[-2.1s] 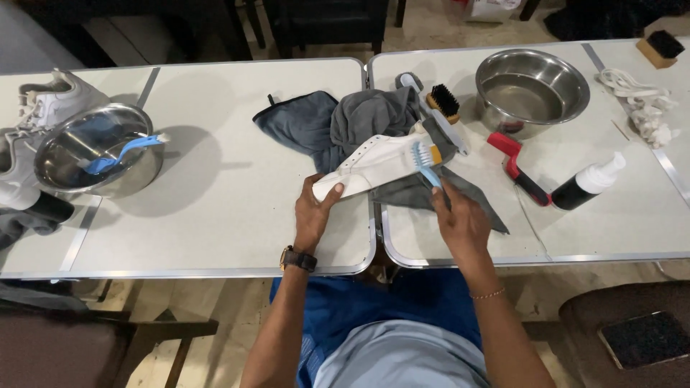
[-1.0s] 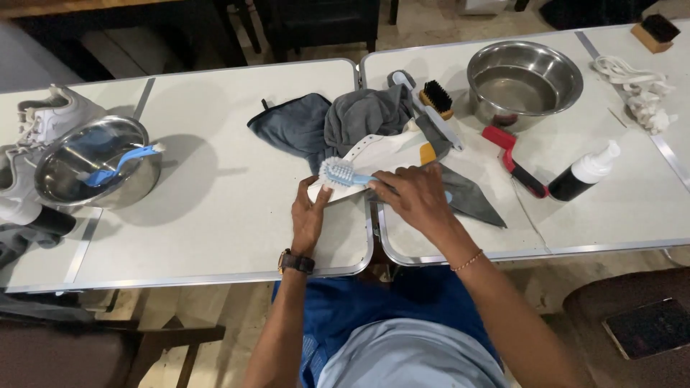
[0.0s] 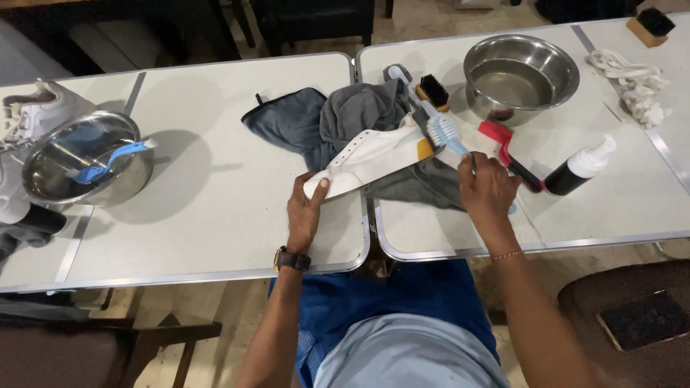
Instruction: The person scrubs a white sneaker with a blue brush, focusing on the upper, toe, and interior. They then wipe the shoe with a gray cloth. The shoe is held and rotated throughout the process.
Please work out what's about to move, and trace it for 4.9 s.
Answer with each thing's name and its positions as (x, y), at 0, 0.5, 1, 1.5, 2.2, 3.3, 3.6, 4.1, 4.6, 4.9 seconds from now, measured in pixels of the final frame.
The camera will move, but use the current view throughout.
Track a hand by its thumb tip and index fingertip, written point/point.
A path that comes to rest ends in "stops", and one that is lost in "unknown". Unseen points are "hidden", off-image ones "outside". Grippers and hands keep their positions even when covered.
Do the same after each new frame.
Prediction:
white sneaker with yellow heel: (372, 157) (383, 155) (393, 180) (375, 184) (378, 169) (387, 171) (390, 173) (373, 174) (358, 180) (357, 180)
light blue scrub brush: (463, 152) (488, 179) (500, 179) (500, 179) (500, 179) (486, 180) (488, 179) (499, 163) (441, 154) (443, 149)
gray wiping cloth: (426, 185) (426, 185) (440, 176) (435, 166) (457, 172) (457, 202) stops
left hand: (325, 177)/(315, 173) (341, 178)/(327, 153) (399, 184)/(379, 159) (389, 175)/(363, 160) (378, 144)/(377, 140) (379, 154)/(379, 150) (379, 157)/(382, 154) (344, 145)/(336, 155) (291, 163)/(295, 181) (292, 174)/(302, 155)
right hand: (466, 160)/(471, 166) (435, 187)/(459, 161) (423, 180)/(435, 171) (433, 154)/(439, 153) (457, 185)/(474, 166) (480, 210)/(494, 199) (484, 200)/(499, 195) (494, 184)/(501, 182) (467, 164)/(460, 160) (469, 153)/(467, 153)

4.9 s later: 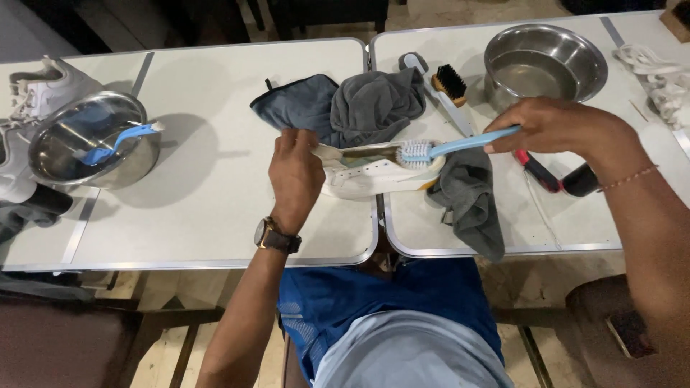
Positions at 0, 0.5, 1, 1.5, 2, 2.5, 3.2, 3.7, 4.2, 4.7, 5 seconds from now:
white sneaker with yellow heel: (370, 172) (380, 172) (381, 172) (378, 172) (365, 168) (349, 150) (348, 167) stops
light blue scrub brush: (461, 143) (449, 147) (420, 151) (408, 150) (412, 156) (393, 157) (375, 168) (373, 168) (379, 172) (377, 177) (384, 182)
left hand: (303, 164)/(314, 144) (344, 167)/(346, 136) (340, 164)/(330, 119) (358, 198)/(333, 148) (322, 154)/(286, 137) (303, 137)/(326, 129) (328, 145)/(345, 143) (325, 140)/(340, 139) (322, 140)/(339, 139) (325, 139)/(341, 138) (328, 140)/(343, 141)
right hand: (490, 149)/(487, 149) (464, 158)/(468, 154) (427, 155)/(444, 156) (405, 157)/(414, 158) (418, 162)/(421, 163) (400, 162)/(400, 170) (380, 180)/(373, 164) (378, 178)/(372, 163) (384, 184)/(378, 168) (389, 199)/(376, 173) (391, 205)/(384, 177)

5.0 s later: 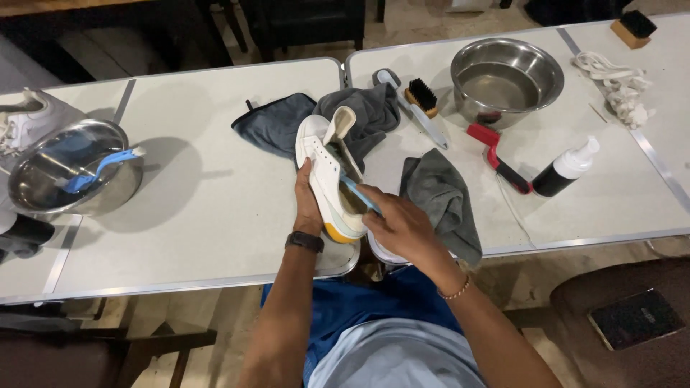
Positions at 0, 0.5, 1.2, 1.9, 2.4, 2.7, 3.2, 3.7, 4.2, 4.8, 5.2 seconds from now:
white sneaker with yellow heel: (329, 178) (338, 166) (333, 167) (333, 169) (334, 167) (331, 168) (335, 170) stops
light blue scrub brush: (359, 193) (374, 204) (358, 194) (359, 193) (365, 202) (357, 194) (369, 208) (378, 213) (377, 212) (368, 196) (378, 209)
left hand: (307, 156)/(322, 156) (320, 143)/(338, 144) (313, 147)/(331, 145) (311, 148)/(329, 146) (308, 148)/(326, 145) (308, 148)/(325, 144) (310, 147)/(325, 145) (316, 151)/(332, 149) stops
right hand: (366, 215)/(359, 188) (385, 238)/(381, 198) (368, 220)/(362, 190) (367, 215)/(361, 192) (373, 221)/(369, 198) (366, 211)/(361, 190) (381, 229)/(375, 209) (392, 237)/(385, 218) (389, 232)/(383, 213) (377, 218)/(371, 199) (388, 229)/(381, 211)

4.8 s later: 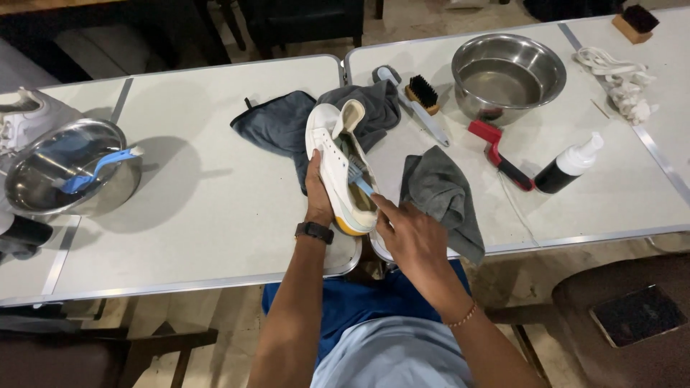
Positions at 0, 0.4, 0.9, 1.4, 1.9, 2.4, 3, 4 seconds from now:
light blue scrub brush: (370, 193) (379, 206) (381, 205) (386, 212) (386, 220) (383, 224) (377, 218) (366, 201)
right hand: (379, 215)/(372, 197) (390, 226)/(383, 209) (391, 229)/(387, 210) (398, 241)/(396, 215) (401, 255)/(399, 225) (401, 261)/(395, 227) (391, 251)/(387, 219) (377, 232)/(377, 205)

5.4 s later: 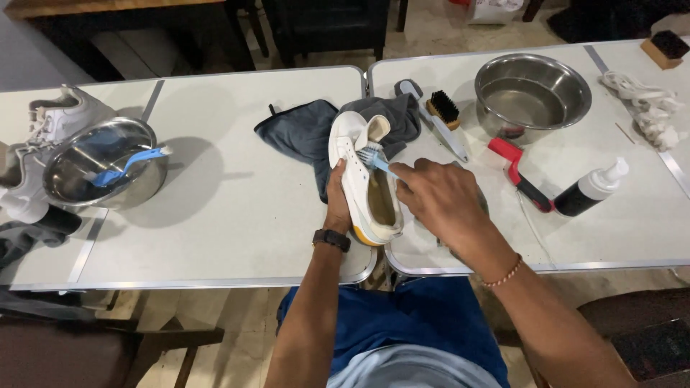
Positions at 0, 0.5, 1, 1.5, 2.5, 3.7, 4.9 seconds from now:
light blue scrub brush: (388, 168) (394, 161) (388, 175) (379, 164) (406, 206) (402, 224) (397, 216)
left hand: (342, 156)/(358, 158) (338, 154)/(354, 157) (340, 154)/(356, 157) (346, 150)/(361, 158) (339, 161)/(355, 152) (341, 157)/(357, 157) (354, 165)/(365, 162)
right hand: (399, 181)/(403, 181) (403, 174)/(407, 170) (396, 201)/(393, 177) (383, 192)/(384, 170) (414, 241)/(417, 215) (413, 245)/(407, 223) (404, 254)/(397, 234)

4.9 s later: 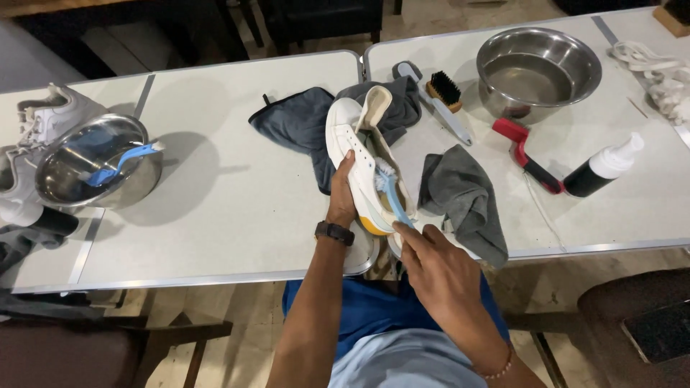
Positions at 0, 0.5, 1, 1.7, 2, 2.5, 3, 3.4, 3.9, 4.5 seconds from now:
light blue scrub brush: (397, 205) (396, 210) (404, 217) (439, 171) (425, 159) (432, 165) stops
left hand: (351, 153)/(363, 150) (351, 152)/(364, 148) (350, 152)/(360, 144) (341, 146)/(352, 145) (336, 145)/(356, 140) (333, 145)/(357, 140) (335, 144)/(355, 143) stops
right hand: (405, 244)/(398, 223) (404, 248)/(395, 233) (419, 263)/(408, 245) (442, 198)/(435, 183) (430, 186)/(429, 169) (401, 174)/(395, 163) (385, 160)/(375, 146) (370, 152)/(365, 142) (361, 143)/(370, 148) (393, 202)/(404, 207)

